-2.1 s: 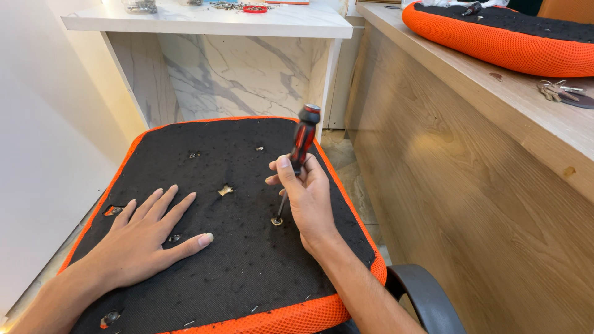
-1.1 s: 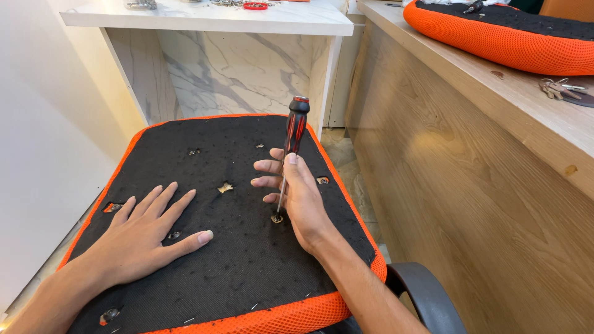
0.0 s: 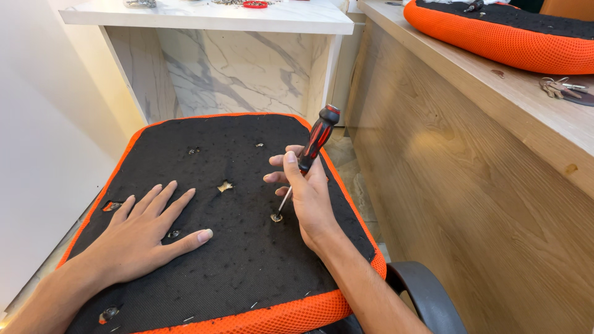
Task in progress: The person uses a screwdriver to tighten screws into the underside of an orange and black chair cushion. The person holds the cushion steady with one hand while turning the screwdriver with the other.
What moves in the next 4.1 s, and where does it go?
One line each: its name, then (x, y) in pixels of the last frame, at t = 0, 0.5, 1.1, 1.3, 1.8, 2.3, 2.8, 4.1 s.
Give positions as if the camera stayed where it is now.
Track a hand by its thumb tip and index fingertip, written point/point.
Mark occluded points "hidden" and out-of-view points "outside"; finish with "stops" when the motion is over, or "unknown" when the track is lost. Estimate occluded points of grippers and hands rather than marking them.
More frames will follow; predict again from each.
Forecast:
red and black screwdriver: (310, 154) (300, 148) (283, 145) (287, 145) (311, 153) (303, 146) (293, 143) (287, 145)
right hand: (292, 154)/(284, 153) (290, 156)/(277, 154) (283, 154)/(272, 153) (283, 157)/(273, 153) (297, 152)/(287, 148) (295, 154)/(280, 151) stops

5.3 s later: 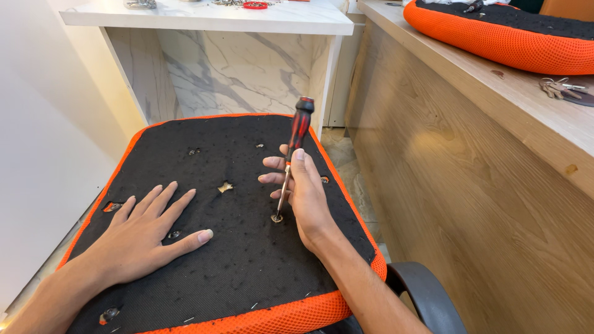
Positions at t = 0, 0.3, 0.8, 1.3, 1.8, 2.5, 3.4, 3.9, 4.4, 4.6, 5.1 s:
red and black screwdriver: (295, 146) (300, 149) (313, 155) (304, 149) (296, 145) (309, 151) (307, 153) (316, 151) (316, 151) (316, 147) (274, 144)
right hand: (296, 154)/(280, 152) (284, 157)/(286, 149) (296, 153)/(289, 151) (291, 156)/(278, 154) (293, 154)/(279, 153) (293, 154)/(283, 154) (266, 186)/(288, 167) (244, 210)/(268, 183) (261, 184)/(288, 148) (281, 168)/(297, 149) (280, 147)/(289, 135)

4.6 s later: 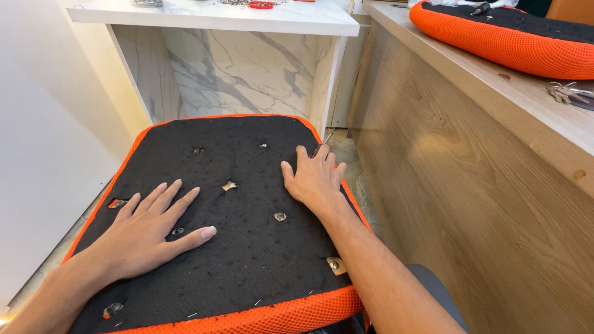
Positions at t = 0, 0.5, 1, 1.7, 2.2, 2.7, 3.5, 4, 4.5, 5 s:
red and black screwdriver: (320, 148) (278, 144) (199, 130) (158, 152) (174, 154) (173, 151) (174, 153) (185, 158) (156, 166) (159, 155)
left hand: (203, 236)/(192, 192) (204, 235)/(191, 191) (182, 201)/(168, 186) (175, 210)/(178, 206) (167, 241)/(170, 232) (164, 242)/(171, 229) (178, 237)/(170, 236) (177, 238)/(169, 238) (175, 245)/(165, 243) (177, 243)/(168, 243)
right hand: (285, 168)/(301, 149) (284, 147)/(292, 135) (223, 102)/(227, 87) (154, 181)/(152, 174) (168, 204)/(175, 195) (166, 194)/(168, 199) (171, 204)/(171, 199) (174, 205)/(175, 200) (165, 217)/(170, 212) (168, 212)/(167, 204)

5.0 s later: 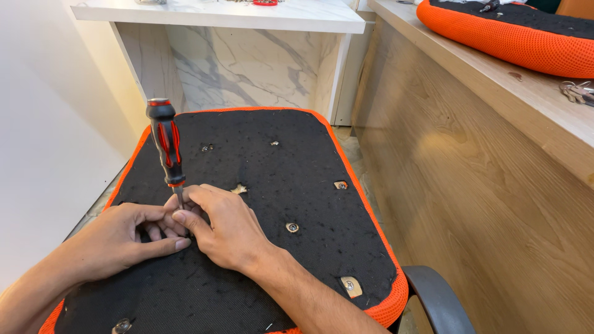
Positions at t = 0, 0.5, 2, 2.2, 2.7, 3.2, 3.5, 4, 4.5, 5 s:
red and black screwdriver: (171, 161) (178, 160) (199, 160) (193, 157) (200, 157) (190, 155) (186, 159) (189, 159) (192, 155) (207, 153)
left hand: (185, 245)/(175, 245) (191, 241)/(180, 239) (191, 231)/(184, 232) (191, 233)/(186, 229) (192, 233)/(187, 229) (191, 234)/(187, 233) (192, 233)/(182, 233) (195, 231)/(189, 229) (196, 231)/(189, 231) (194, 228)/(185, 225)
right hand: (177, 215)/(176, 206) (180, 206)/(180, 207) (183, 199)/(188, 195) (190, 192)/(178, 192) (189, 190)/(180, 188) (187, 191)/(181, 190) (183, 196)/(192, 194) (188, 195)/(186, 195) (194, 192)/(184, 191) (192, 189)/(189, 189)

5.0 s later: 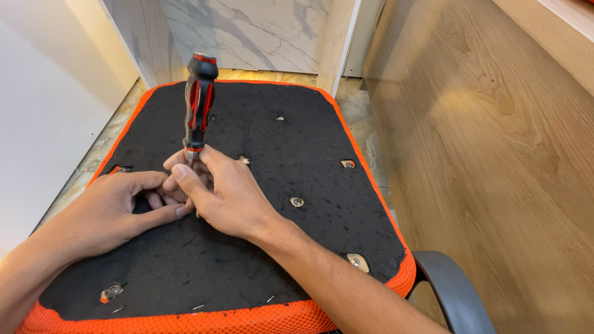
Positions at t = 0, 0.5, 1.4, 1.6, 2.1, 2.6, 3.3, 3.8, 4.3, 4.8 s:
red and black screwdriver: (196, 123) (189, 121) (181, 127) (186, 134) (178, 135) (160, 143) (153, 149) (141, 139) (157, 137) (152, 140)
left hand: (187, 210)/(177, 205) (194, 206)/(187, 202) (190, 209)/(186, 201) (177, 193)/(190, 173) (183, 175)/(187, 132) (173, 172)/(184, 145) (193, 216)/(192, 190) (189, 217)/(180, 201) (189, 218)/(184, 195) (187, 218)/(181, 195)
right hand: (180, 171)/(176, 168) (181, 175)/(184, 174) (179, 185)/(184, 183) (172, 192)/(179, 188) (172, 190)/(187, 190) (177, 151)/(157, 117) (140, 168)/(144, 139) (133, 154)/(129, 141) (142, 157)/(155, 128) (144, 156)/(137, 140)

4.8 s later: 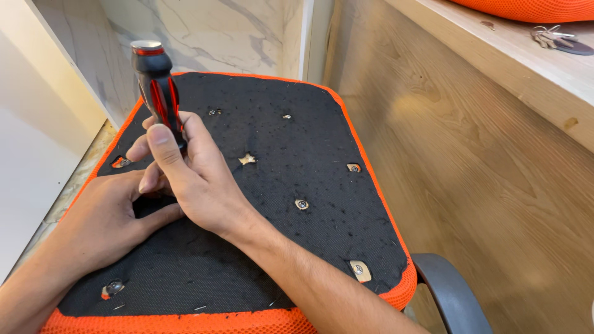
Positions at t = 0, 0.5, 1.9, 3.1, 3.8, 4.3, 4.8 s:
red and black screwdriver: (167, 119) (169, 107) (161, 121) (149, 115) (194, 109) (172, 116) (180, 118)
left hand: (187, 208)/(180, 188) (191, 207)/(184, 187) (177, 214)/(172, 195) (164, 192)/(158, 176) (170, 173)/(128, 144) stops
right hand: (164, 126)/(147, 123) (176, 122)/(150, 114) (152, 127)/(142, 124) (148, 128)/(153, 126) (194, 113)/(175, 108) (156, 131)/(156, 124) (166, 126)/(167, 120)

